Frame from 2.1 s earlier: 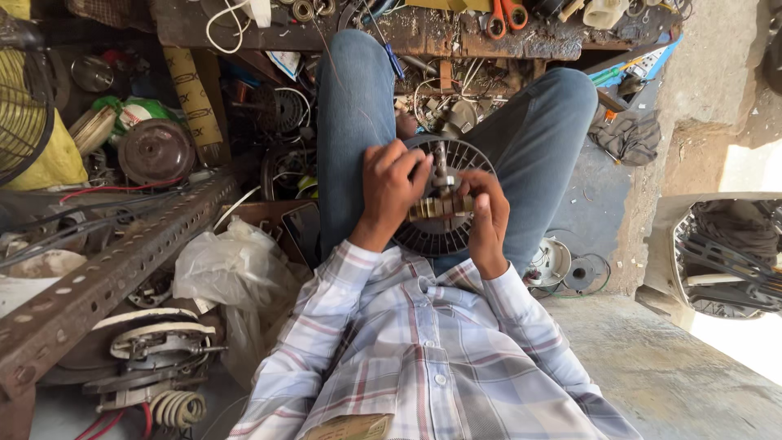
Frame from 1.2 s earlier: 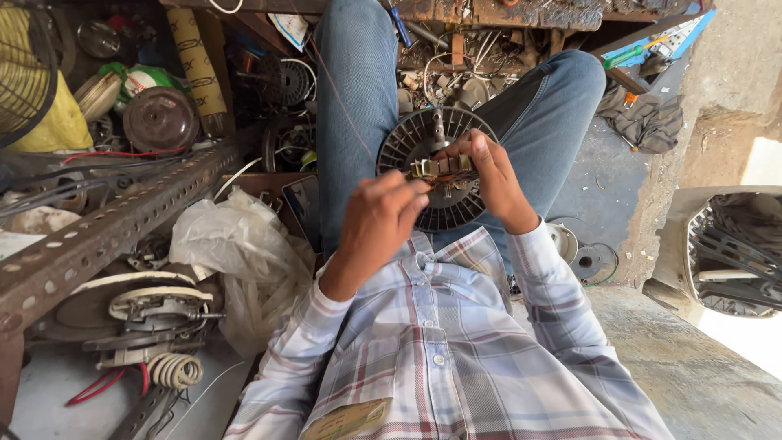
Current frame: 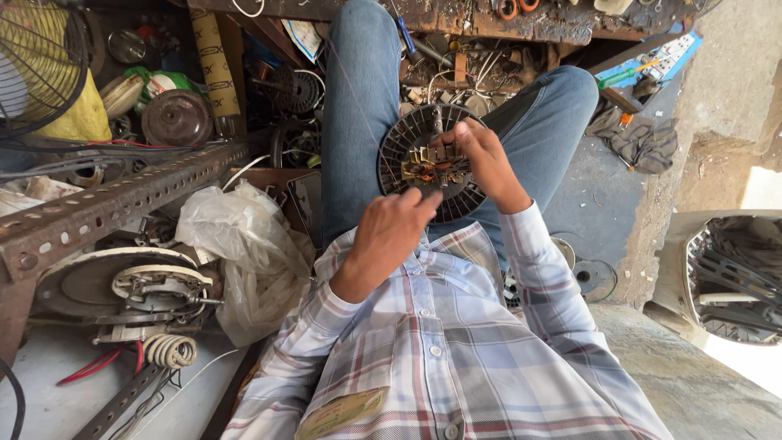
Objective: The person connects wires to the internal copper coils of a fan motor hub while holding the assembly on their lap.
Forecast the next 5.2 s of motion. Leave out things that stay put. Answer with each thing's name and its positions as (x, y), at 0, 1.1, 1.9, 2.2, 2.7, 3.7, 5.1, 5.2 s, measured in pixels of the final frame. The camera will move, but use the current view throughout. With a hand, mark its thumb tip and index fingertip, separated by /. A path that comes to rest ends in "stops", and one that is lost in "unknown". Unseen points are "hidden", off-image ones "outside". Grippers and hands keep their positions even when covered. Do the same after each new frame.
thin copper wire: (365, 128) (356, 166) (349, 124) (357, 128) (345, 121) (353, 117) hidden hidden
left hand: (433, 211)/(434, 195) (420, 193)/(414, 181) (433, 203)/(430, 195) (437, 209)/(437, 201) (427, 199)/(422, 189) (412, 218)/(408, 219) (433, 163)/(430, 168) (459, 121)/(455, 123)
right hand: (460, 124)/(439, 141) (421, 141)/(421, 134) (446, 129)/(448, 129) (466, 125)/(469, 134) (439, 118)/(435, 118) (404, 108)/(407, 107) (443, 199)/(443, 194) (446, 191)/(443, 192)

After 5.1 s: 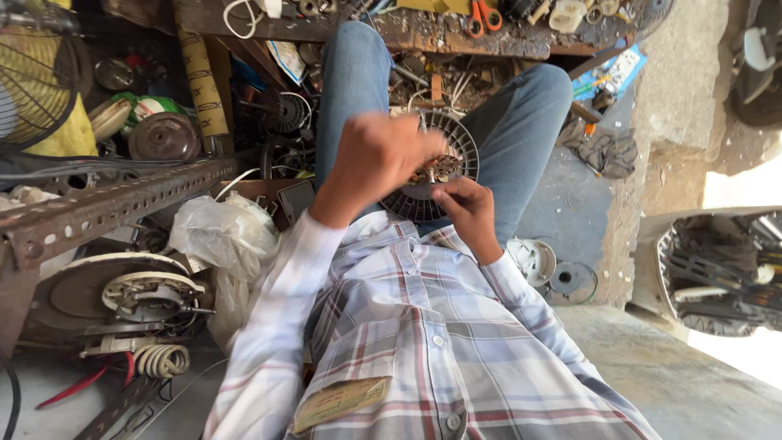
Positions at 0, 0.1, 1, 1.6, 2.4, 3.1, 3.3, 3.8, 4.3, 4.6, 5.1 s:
fan motor stator with copper coils: (440, 166) (431, 161) (429, 160) (430, 159) (435, 148) (435, 151) (429, 153) (437, 155) (440, 146) (442, 154) (442, 143)
left hand: (428, 148)/(424, 153) (450, 109)/(446, 111) (407, 63)/(399, 80) (377, 90)/(366, 102) (436, 182)/(426, 185) (466, 107)/(457, 100) (434, 103)/(424, 105) (425, 146)/(413, 149) (428, 180)/(425, 182) (461, 106)/(454, 106) (428, 99)/(418, 97)
right hand: (435, 194)/(435, 189) (438, 187)/(435, 188) (443, 170)/(440, 172) (458, 119)/(439, 135) (439, 190)/(443, 177) (443, 166)/(442, 165) (445, 164)/(445, 163) (451, 113)/(441, 133) (442, 182)/(444, 171) (449, 160)/(452, 164) (467, 107)/(450, 126)

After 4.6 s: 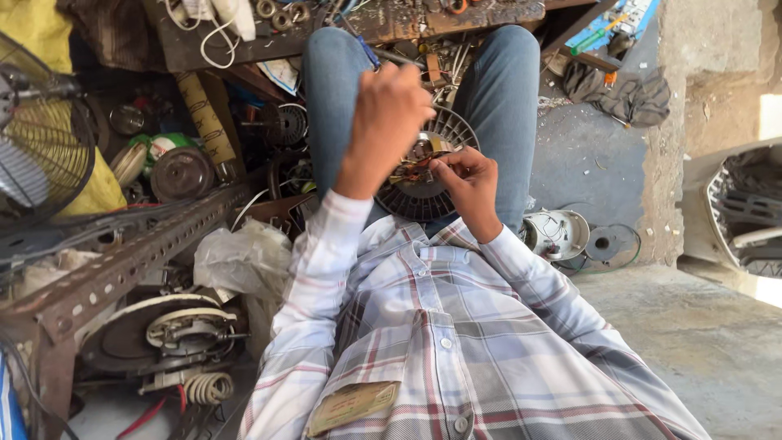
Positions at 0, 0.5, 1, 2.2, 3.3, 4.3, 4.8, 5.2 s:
fan motor stator with copper coils: (425, 159) (418, 152) (424, 143) (425, 139) (427, 139) (424, 142) (423, 150) (427, 144)
thin copper wire: hidden hidden (336, 118) (335, 115) (345, 115) (423, 168) (381, 138) (344, 111)
left hand: (431, 111)/(423, 112) (395, 111)/(384, 111) (424, 196)/(423, 189) (425, 192)/(422, 183) (426, 194)/(423, 188) (435, 199)/(429, 192) (408, 85)/(397, 88) (426, 171)/(417, 174)
right hand: (434, 164)/(438, 167) (437, 111)/(425, 132) (437, 186)/(425, 172) (434, 182)/(431, 170) (435, 191)/(430, 175) (452, 129)/(447, 123) (445, 145)/(446, 146) (452, 101)/(439, 120)

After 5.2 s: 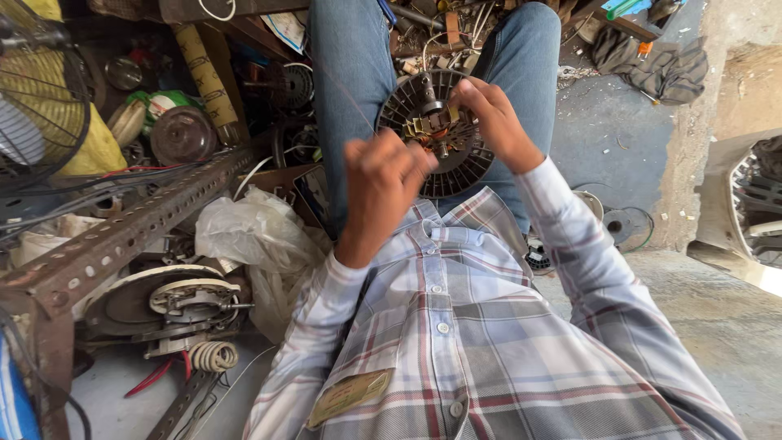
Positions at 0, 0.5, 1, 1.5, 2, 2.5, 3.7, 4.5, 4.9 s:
left hand: (433, 162)/(423, 165) (412, 130)/(407, 131) (442, 191)/(433, 193) (418, 84)/(407, 82) (437, 187)/(436, 182) (404, 81)/(398, 87) (451, 90)/(439, 91) (435, 169)/(425, 167) (438, 166)/(438, 165)
right hand: (463, 83)/(448, 103) (460, 139)/(462, 121) (444, 178)/(442, 166) (460, 112)/(454, 101) (448, 148)/(448, 143) (461, 127)/(459, 129) (448, 149)/(450, 149) (471, 98)/(443, 111) (439, 180)/(443, 169)

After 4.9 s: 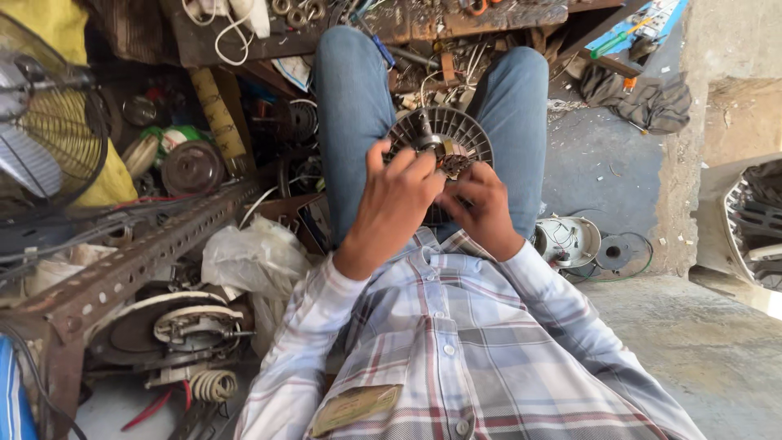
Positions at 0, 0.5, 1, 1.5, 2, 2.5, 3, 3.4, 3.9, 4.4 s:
left hand: (437, 187)/(436, 185) (404, 113)/(396, 120) (435, 185)/(431, 189) (441, 125)/(432, 127) (413, 152)/(401, 152) (434, 214)/(429, 212) (439, 193)/(427, 195) (429, 117)/(419, 115) (413, 117)/(406, 117) (411, 112)/(404, 113)
right hand: (439, 200)/(442, 189) (447, 122)/(436, 142) (440, 200)/(442, 189) (443, 172)/(449, 173) (450, 122)/(439, 141) (438, 202)/(431, 186) (441, 185)/(442, 180) (444, 161)/(450, 160) (428, 167)/(430, 168) (454, 157)/(455, 152)

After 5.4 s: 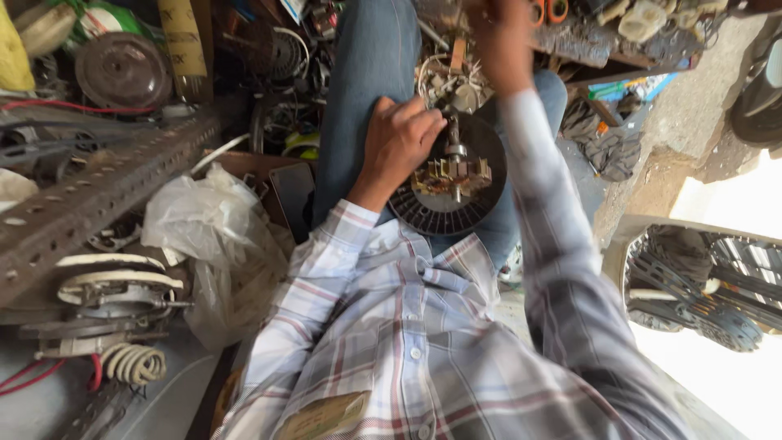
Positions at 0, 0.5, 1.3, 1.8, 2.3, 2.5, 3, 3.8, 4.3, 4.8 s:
blue-handled screwdriver: (517, 160) (561, 227) (544, 164) (532, 204) (559, 69) outside (526, 47) stops
left hand: (446, 124)/(437, 123) (451, 132)/(443, 128) (452, 134)/(443, 132) (447, 129)/(440, 125) (447, 129)/(440, 125) (442, 128)/(435, 124) (437, 130)/(430, 127) (447, 259)/(444, 247) (485, 203)/(472, 209) (504, 165)/(484, 151)

